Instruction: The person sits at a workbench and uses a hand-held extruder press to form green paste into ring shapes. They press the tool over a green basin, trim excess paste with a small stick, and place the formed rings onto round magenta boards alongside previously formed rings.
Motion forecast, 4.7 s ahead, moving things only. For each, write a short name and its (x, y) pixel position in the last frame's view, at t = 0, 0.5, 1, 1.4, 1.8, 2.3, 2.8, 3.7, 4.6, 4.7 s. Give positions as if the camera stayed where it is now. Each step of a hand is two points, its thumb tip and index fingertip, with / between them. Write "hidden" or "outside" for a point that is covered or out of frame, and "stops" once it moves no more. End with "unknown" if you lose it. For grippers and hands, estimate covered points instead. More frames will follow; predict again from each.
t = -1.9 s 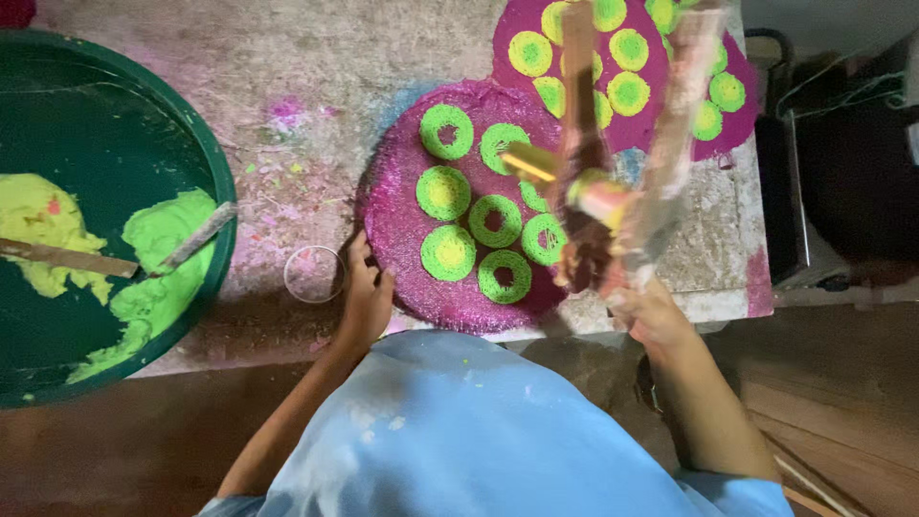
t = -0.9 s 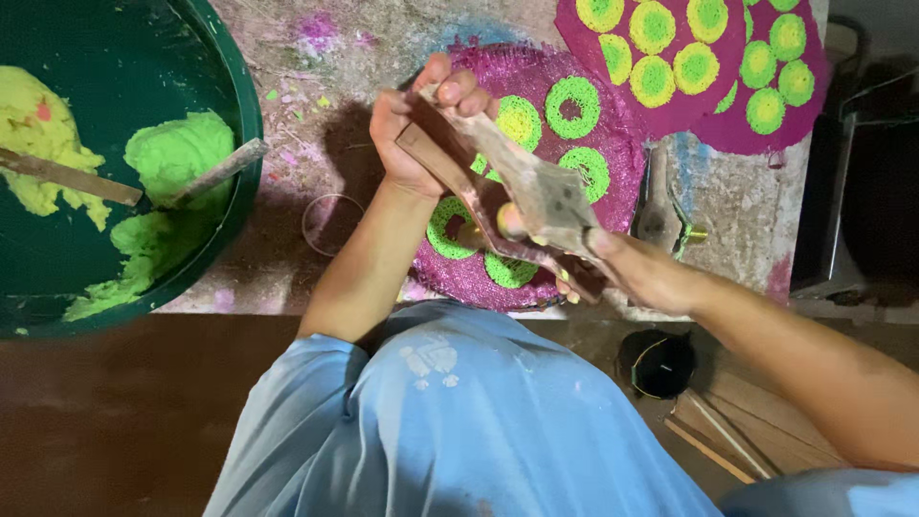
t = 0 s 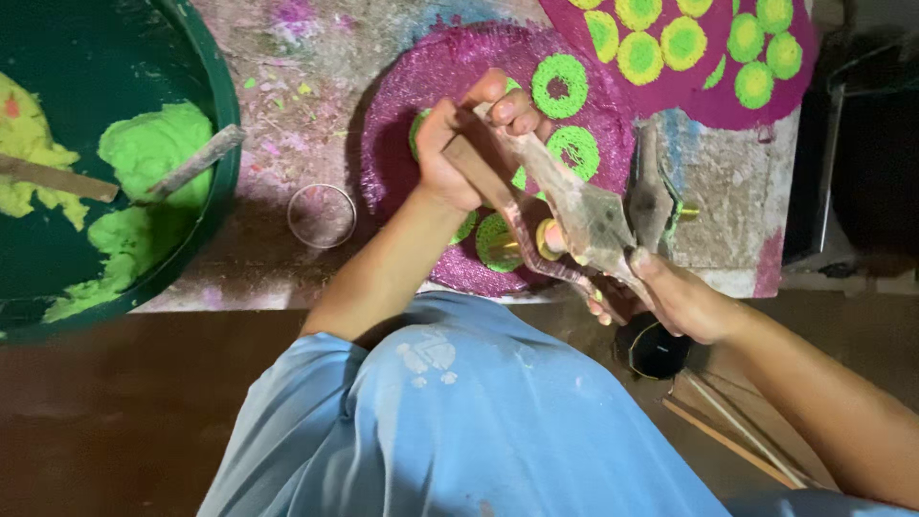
wooden press with brass nozzle (yellow paste): (577, 224) (569, 222) (569, 156) (552, 157) (603, 187) (601, 197) (633, 131) (618, 60) outside outside
left hand: (447, 103)/(483, 106) (475, 99)/(496, 109) outside/(492, 16) outside/(470, 22) (517, 23)/(540, 43) (531, 44)/(560, 79) outside outside (305, 20)/outside (321, 113)/(318, 87)
right hand: (646, 257)/(595, 284) (614, 257)/(594, 297) (628, 184)/(600, 217) (600, 181)/(586, 227) (666, 214)/(613, 247) (647, 231)/(632, 282) (686, 163)/(662, 212) (675, 79)/(661, 138) outside outside

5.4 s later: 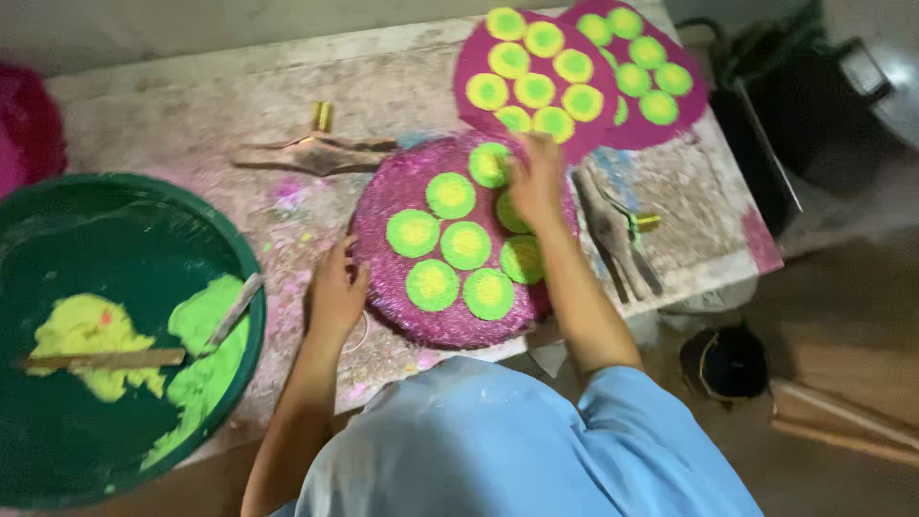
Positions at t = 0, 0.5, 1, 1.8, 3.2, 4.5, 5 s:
wooden press with brass nozzle (green paste): (612, 227) (612, 227) (612, 227) (612, 227) (597, 179) (65, 447) (9, 463)
round magenta mesh sheet: (462, 238) (475, 239) (484, 234) (755, 120) (420, 213) stops
thin white plastic ring: (342, 327) (342, 327) (342, 327) hidden (401, 279) (393, 290) (393, 290)
flat brown wooden spatula: (105, 360) (105, 360) (105, 360) (105, 360) (105, 360) (105, 360) (42, 351)
left hand: (374, 255)/(360, 222) (370, 239)/(369, 220) (371, 242)/(365, 211) (684, 81)/(683, 50) (408, 309)/(407, 301) (57, 491)/(109, 434) (51, 413)/outside
right hand: (500, 145)/(502, 104) (557, 190)/(557, 188) (545, 210)/(554, 186) (813, 104)/(842, 69) (569, 260)/(570, 227) (81, 275)/(30, 300) (74, 368)/(63, 359)

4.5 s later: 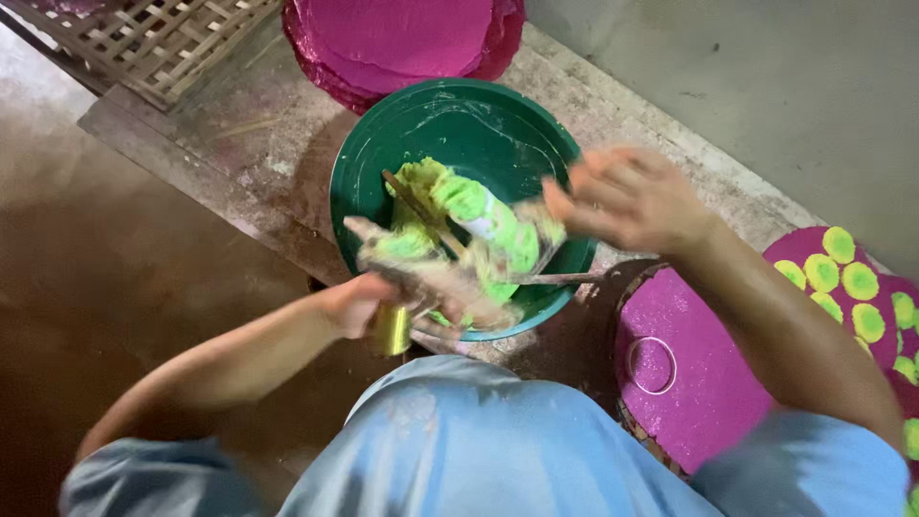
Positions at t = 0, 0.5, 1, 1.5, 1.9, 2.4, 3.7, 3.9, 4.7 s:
wooden press with brass nozzle (green paste): (438, 276) (361, 240) (342, 247) (365, 273) (384, 271) (378, 258) (407, 221) (426, 229) (379, 178)
paste-crusted wooden spatula: (557, 279) (557, 279) (557, 279) (515, 292) (521, 337) (500, 335) (507, 231) (498, 231) (463, 246)
flat brown wooden spatula: (424, 213) (434, 187) (448, 152) (498, 215) stops
left hand: (410, 297)/(447, 287) (407, 233)/(376, 184) (390, 238)/(351, 192) (410, 242)/(371, 205) (419, 249)/(381, 211) (419, 240)/(381, 198) (433, 233)/(418, 175) (445, 229)/(443, 173) (413, 190)/(396, 149)
right hand: (569, 197)/(553, 192) (439, 218)/(436, 206) (447, 150)/(431, 116) (552, 308)/(530, 293) (583, 360)/(538, 332) (555, 361)/(514, 328) (603, 277)/(574, 254) (575, 257)/(560, 240) (493, 279)/(475, 244)

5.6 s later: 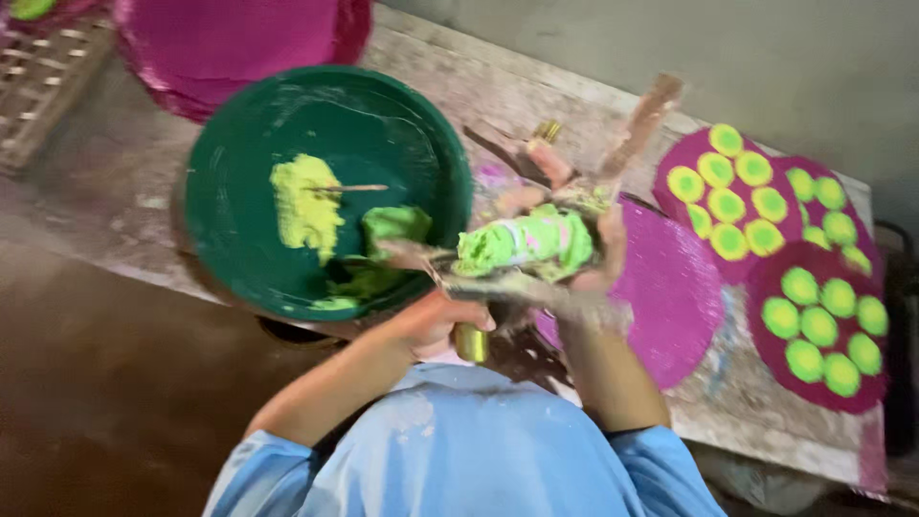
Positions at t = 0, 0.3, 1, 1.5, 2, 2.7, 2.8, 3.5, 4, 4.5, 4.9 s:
wooden press with brass nozzle (green paste): (495, 273) (574, 320) (656, 306) (606, 275) (608, 269) (622, 283) (661, 278) (736, 287) (624, 239) (596, 226) (588, 211)
thin white plastic ring: (563, 295) (563, 295) (563, 295) (563, 295) (563, 295) (563, 295) (563, 295) (574, 242) stops
left hand: (490, 325)/(508, 281) (573, 350)/(568, 319) (667, 342)/(695, 230) (492, 196)/(518, 204) (513, 192)/(532, 200) (531, 210)/(562, 206) (567, 258)/(566, 221) (573, 277)/(576, 199) (529, 138)/(571, 158) (507, 144)/(530, 167) (505, 119)/(526, 147)
right hand: (621, 217)/(541, 158) (673, 393)/(688, 294) (766, 332)/(670, 337) (649, 289)/(646, 335) (641, 286)/(658, 321) (663, 296)/(658, 332) (713, 299)/(701, 329) (799, 338)/(713, 318) (662, 254)/(650, 301) (625, 242)/(635, 275) (609, 232)/(612, 239)

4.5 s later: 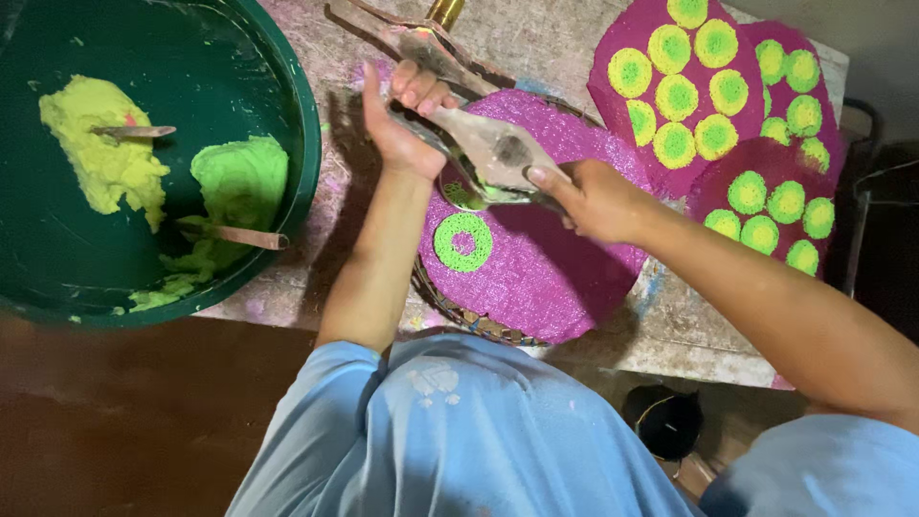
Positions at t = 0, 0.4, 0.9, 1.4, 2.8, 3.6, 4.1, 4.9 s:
wooden press with brass nozzle (green paste): (495, 155) (482, 136) (521, 125) (654, 196) outside (28, 260) outside (23, 228)
thin white plastic ring: (467, 184) (467, 184) (467, 184) (473, 177) hidden (511, 139) stops
paste-crusted wooden spatula: (241, 236) (241, 236) (241, 236) (241, 236) (241, 236) (279, 218) (269, 285) outside
left hand: (356, 43)/(394, 77) (334, 3)/(378, 49) (384, 8)/(441, 23) (491, 198)/(457, 120) (18, 408)/(99, 358) (72, 217)/outside (41, 208)/outside (68, 222)/outside
right hand: (534, 172)/(552, 207) (512, 161)/(525, 165) (557, 143)/(574, 158) (680, 246)/(618, 235) (316, 245)/(295, 244) (305, 228)/(289, 211) (291, 293)/(258, 277) (106, 228)/(82, 209)

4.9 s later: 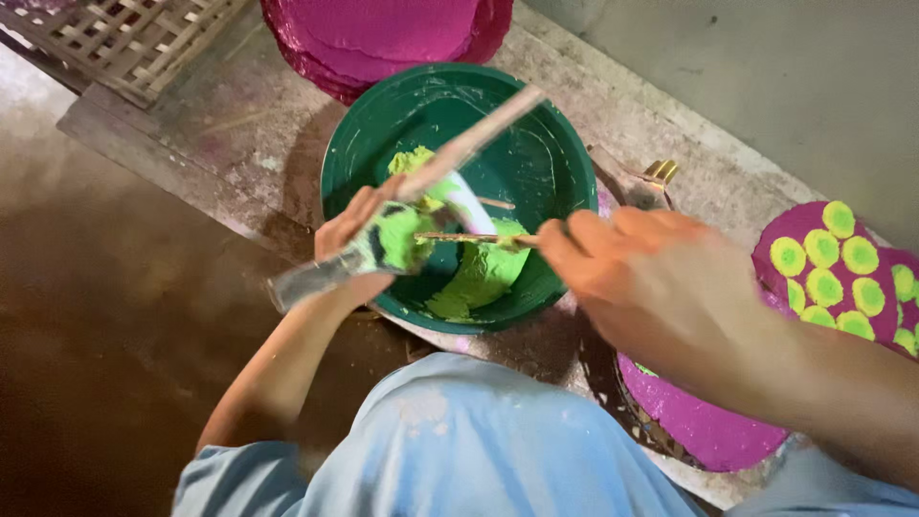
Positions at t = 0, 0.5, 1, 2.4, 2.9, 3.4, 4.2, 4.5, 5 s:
wooden press with brass nozzle (green paste): (393, 238) (382, 192) (422, 173) (368, 187) (349, 148) (615, 327) (749, 405) (776, 420) (776, 405)
round woven tray: (696, 371) (696, 371) (696, 371) (696, 371) (696, 371) (696, 371) (696, 371) (667, 339) (663, 331)
round magenta mesh sheet: (709, 376) (709, 376) (709, 376) (709, 376) (709, 376) (709, 376) (709, 376) (680, 339) (676, 331)
paste-crusted wooden spatula: (485, 238) (486, 197) (491, 195) (479, 204) (463, 263) (447, 263) stops
left hand: (413, 242)/(411, 193) (415, 188)/(393, 135) (427, 169)/(414, 131) (408, 196)/(401, 154) (390, 163)/(372, 124) (607, 370)/(626, 316) (719, 412)/(735, 395) (703, 251)/(699, 230) (605, 328)/(604, 289)
right hand: (579, 272)/(566, 256) (540, 242)/(531, 204) (509, 217)/(508, 180) (542, 249)/(531, 212) (515, 293)/(496, 262) (825, 342)/(791, 246) (802, 513)/(726, 424) (753, 501)/(732, 439) (745, 477)/(739, 423)

